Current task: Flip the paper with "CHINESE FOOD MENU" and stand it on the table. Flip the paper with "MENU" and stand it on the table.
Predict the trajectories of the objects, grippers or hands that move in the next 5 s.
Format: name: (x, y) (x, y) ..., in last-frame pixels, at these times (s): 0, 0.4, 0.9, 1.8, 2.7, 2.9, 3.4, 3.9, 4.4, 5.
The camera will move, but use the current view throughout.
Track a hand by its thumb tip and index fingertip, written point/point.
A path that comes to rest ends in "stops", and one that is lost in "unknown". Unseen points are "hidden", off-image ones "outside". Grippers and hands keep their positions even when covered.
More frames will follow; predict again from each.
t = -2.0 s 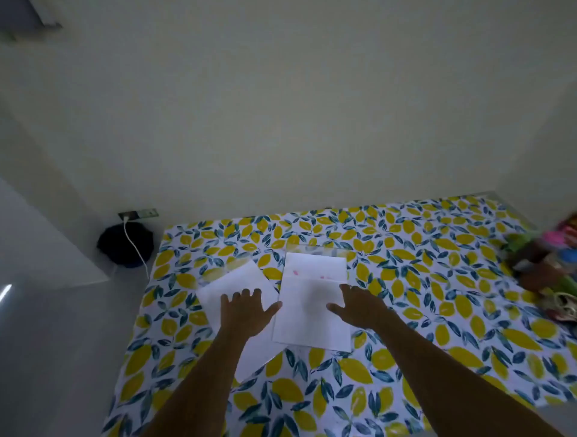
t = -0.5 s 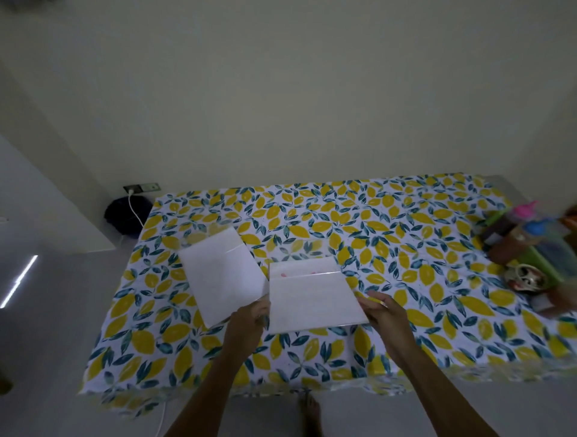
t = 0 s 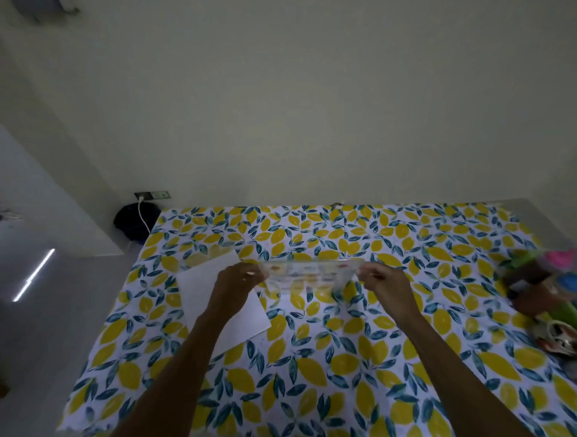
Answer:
Chinese food menu in clear stand: (312, 273) (305, 248) (305, 247) (310, 249) stops
Thai menu in clear stand: (221, 305) (221, 305) (221, 305) (221, 305) (221, 313) (217, 326) (217, 320) (219, 262) (221, 254) (221, 253)
left hand: (266, 273)/(263, 277) (269, 238)/(268, 242) (270, 237)/(269, 237) (180, 321)/(172, 309) (168, 317)/(177, 316) (159, 338)/(169, 327) (154, 331)/(166, 319) (180, 259)/(181, 258) (184, 249)/(184, 243) (187, 270)/(182, 246)
right hand: (359, 273)/(356, 269) (349, 229)/(346, 234) (347, 234)/(346, 238) (246, 311)/(250, 285) (257, 314)/(251, 306) (254, 335)/(246, 327) (250, 334)/(246, 322) (248, 251)/(253, 260) (250, 249)/(249, 252) (244, 267)/(261, 245)

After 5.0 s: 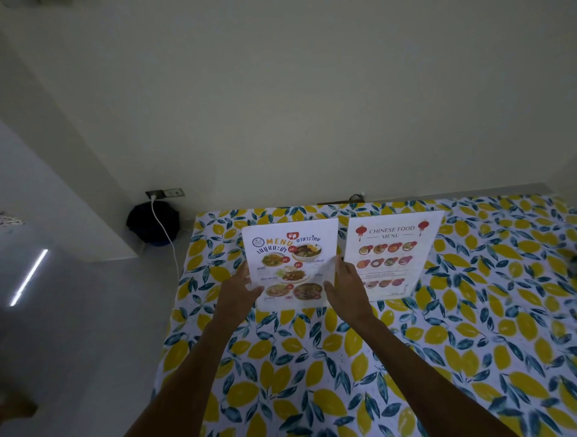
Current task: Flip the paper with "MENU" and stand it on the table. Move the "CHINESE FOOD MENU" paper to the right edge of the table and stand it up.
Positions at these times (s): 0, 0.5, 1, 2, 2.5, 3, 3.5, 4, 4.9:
Chinese food menu in clear stand: (389, 256) (389, 256) (389, 256) (380, 254) (387, 260) (450, 271) outside outside outside
left hand: (263, 288)/(251, 260) (272, 297)/(251, 268) (318, 336)/(297, 298) (368, 292)/(338, 272) (354, 289)/(349, 287) (405, 302)/(398, 298) (542, 260)/(539, 260) outside (542, 192)/(535, 192)
right hand: (326, 281)/(340, 255) (329, 292)/(338, 263) (383, 332)/(383, 303) (421, 287)/(419, 277) (427, 289)/(433, 291) (494, 306)/(490, 297) outside outside outside

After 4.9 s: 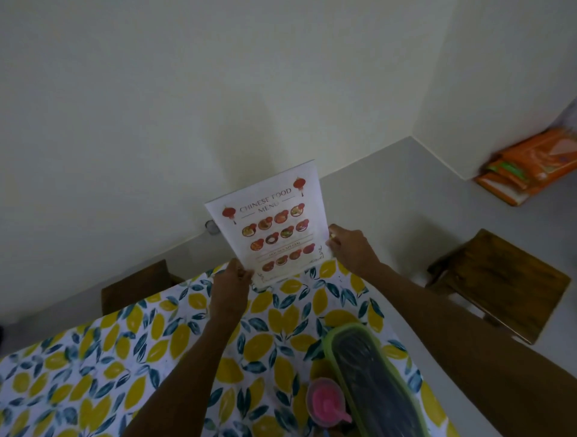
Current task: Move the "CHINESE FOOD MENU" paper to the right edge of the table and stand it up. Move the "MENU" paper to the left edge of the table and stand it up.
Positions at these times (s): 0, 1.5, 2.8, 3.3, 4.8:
Chinese food menu in clear stand: (273, 225) (246, 278) hidden hidden hidden
left hand: (250, 269)/(244, 270) (165, 373)/(136, 334) outside outside outside
right hand: (330, 238)/(334, 241) (219, 340)/(236, 292) outside outside outside

